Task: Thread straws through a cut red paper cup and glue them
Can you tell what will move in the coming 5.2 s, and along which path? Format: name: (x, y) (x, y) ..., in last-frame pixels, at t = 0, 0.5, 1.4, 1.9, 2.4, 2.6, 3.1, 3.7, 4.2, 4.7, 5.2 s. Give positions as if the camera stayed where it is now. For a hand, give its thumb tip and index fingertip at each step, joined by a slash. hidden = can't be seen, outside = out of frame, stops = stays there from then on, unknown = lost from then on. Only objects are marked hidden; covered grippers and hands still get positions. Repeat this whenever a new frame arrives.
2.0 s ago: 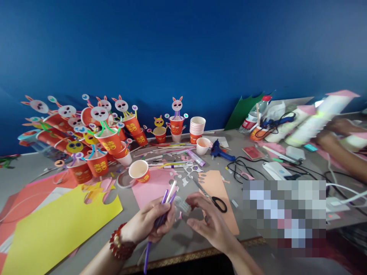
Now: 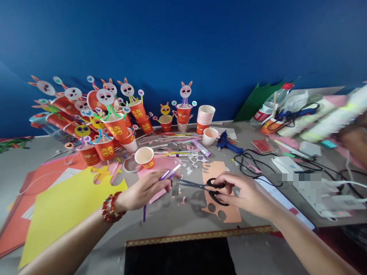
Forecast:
bunch of purple and white straws: (158, 185) (161, 189) (156, 190) (158, 189) (159, 190) (164, 192) (164, 192) (166, 192) (167, 192) (165, 195) (167, 199)
black-handled scissors: (205, 187) (204, 187) (205, 184) (208, 176) (209, 185) (208, 183) (204, 181) stops
roll of clear tape: (175, 188) (176, 190) (177, 190) (179, 188) (179, 183) (183, 185) (182, 184) (183, 183) (183, 181) (204, 172) (208, 171)
left hand: (169, 179)/(179, 181) (171, 183)/(184, 181) (170, 177)/(172, 193) (169, 175)/(171, 192) (171, 179)/(175, 193) (175, 181)/(183, 190) (176, 181)/(186, 178) (176, 182)/(186, 178) (176, 181)/(185, 187) (171, 175)/(175, 193) (174, 181)/(179, 200)
right hand: (216, 194)/(216, 187) (212, 192)/(212, 186) (214, 188)/(213, 185) (217, 179)/(216, 176) (216, 188)/(218, 192) (209, 188)/(207, 185) (187, 192)/(183, 187) (186, 191)/(184, 187) (189, 191)/(185, 186) (208, 180)/(208, 173) (206, 177)/(204, 173)

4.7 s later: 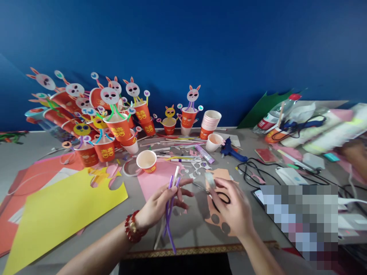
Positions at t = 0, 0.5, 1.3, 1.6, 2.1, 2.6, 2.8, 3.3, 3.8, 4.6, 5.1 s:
bunch of purple and white straws: (170, 206) (172, 212) (171, 218) (173, 222) (174, 227) (175, 226) (175, 226) (175, 223) stops
roll of clear tape: (210, 182) (215, 182) (223, 182) stops
left hand: (176, 185)/(180, 204) (180, 192)/(185, 214) (182, 202)/(184, 225) (185, 208)/(185, 233) (190, 215)/(186, 242) (190, 214)/(187, 242) (191, 215)/(188, 242) (186, 206)/(191, 228) (187, 203)/(197, 217) (186, 202)/(193, 221) (187, 205)/(193, 226)
right hand: (213, 190)/(214, 183) (212, 187)/(210, 183) (195, 193)/(195, 195) (191, 196)/(192, 196) (192, 204)/(190, 202) (189, 202)/(189, 202) (189, 202)/(189, 202) (193, 194)/(190, 197) (187, 196)/(191, 205) (181, 196)/(185, 200) (180, 198)/(184, 197)

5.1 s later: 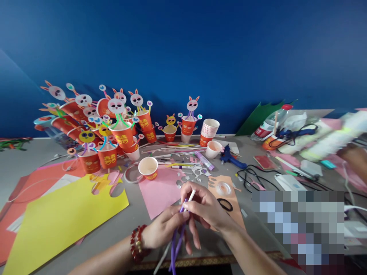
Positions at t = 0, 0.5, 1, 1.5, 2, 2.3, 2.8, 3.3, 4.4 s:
bunch of purple and white straws: (177, 230) (178, 224) (180, 219) (179, 222) (178, 224) (177, 224) (178, 223) (177, 222) (178, 216)
left hand: (189, 211)/(195, 233) (185, 202)/(196, 219) (180, 193)/(180, 201) (179, 192)/(180, 202) (179, 192)/(180, 200) (179, 191)/(178, 199) (180, 193)/(177, 199) (179, 190)/(178, 196) (183, 194)/(179, 197)
right hand: (182, 204)/(185, 203) (183, 194)/(186, 198) (181, 192)/(186, 195) (181, 195)/(185, 198) (181, 194)/(186, 197) (181, 192)/(185, 196) (181, 193)/(186, 197) (181, 190)/(185, 195) (180, 189)/(182, 190)

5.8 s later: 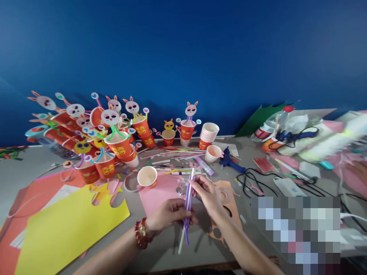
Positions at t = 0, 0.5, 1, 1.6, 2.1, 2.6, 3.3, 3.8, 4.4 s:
bunch of purple and white straws: (187, 209) (186, 213) (179, 199) (177, 199) (177, 198) (177, 197) (172, 189) (168, 203) (169, 197)
black-handled scissors: (220, 209) (220, 209) (212, 208) (217, 209) (218, 211) (213, 222) (190, 208) (196, 203) (191, 208)
left hand: (192, 212)/(195, 211) (193, 216)/(195, 216) (184, 200)/(186, 200) (182, 199)/(185, 198) (181, 200)/(184, 198) (181, 198)/(184, 197) (181, 197)/(182, 197) (178, 205)/(180, 203) (177, 202)/(177, 201)
right hand: (190, 180)/(192, 184) (190, 181)/(189, 186) (221, 214)/(221, 213) (225, 215)/(225, 214) (226, 218)/(229, 221) (215, 228)/(222, 232) (188, 219)/(191, 210) (194, 213)/(197, 205) (190, 219)/(193, 210)

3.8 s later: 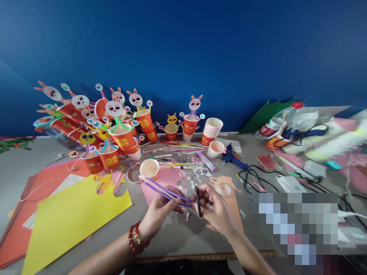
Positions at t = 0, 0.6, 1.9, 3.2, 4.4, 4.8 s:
bunch of purple and white straws: (169, 195) (170, 189) (172, 203) (180, 197) stops
black-handled scissors: (197, 196) (191, 201) (197, 170) (208, 170) (205, 171) (203, 171)
left hand: (179, 196)/(181, 195) (178, 194)/(178, 194) (177, 210)/(185, 196) (192, 188)/(194, 192) (189, 192)/(188, 176) (191, 194)/(190, 184)
right hand: (194, 205)/(198, 198) (190, 211)/(193, 203) (200, 178)/(201, 170) (196, 180)/(202, 174) (193, 183)/(199, 177) (193, 183)/(198, 176)

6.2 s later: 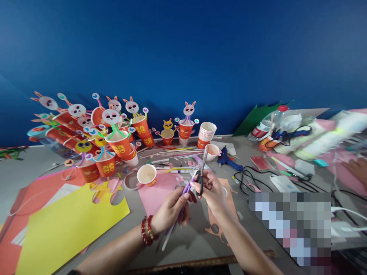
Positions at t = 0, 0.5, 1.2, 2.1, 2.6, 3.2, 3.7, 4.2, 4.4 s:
bunch of purple and white straws: (178, 208) (175, 206) (177, 207) (174, 209) (174, 211) (174, 211) (174, 211) (171, 203) (171, 201)
black-handled scissors: (202, 171) (207, 203) (204, 205) (204, 205) (203, 207) (204, 206) (203, 209) (203, 211) (200, 213)
left hand: (188, 192)/(193, 201) (185, 190)/(188, 200) (190, 193)/(191, 205) (189, 191)/(190, 208) (191, 194)/(190, 211) (191, 194)/(190, 210) (191, 195)/(191, 209) (183, 195)/(184, 177) (184, 194)/(186, 191)
right hand: (190, 182)/(196, 178) (204, 210)/(212, 206) (197, 216)/(209, 210) (198, 212)/(214, 210) (198, 218)/(212, 213) (197, 215)/(215, 212) unknown

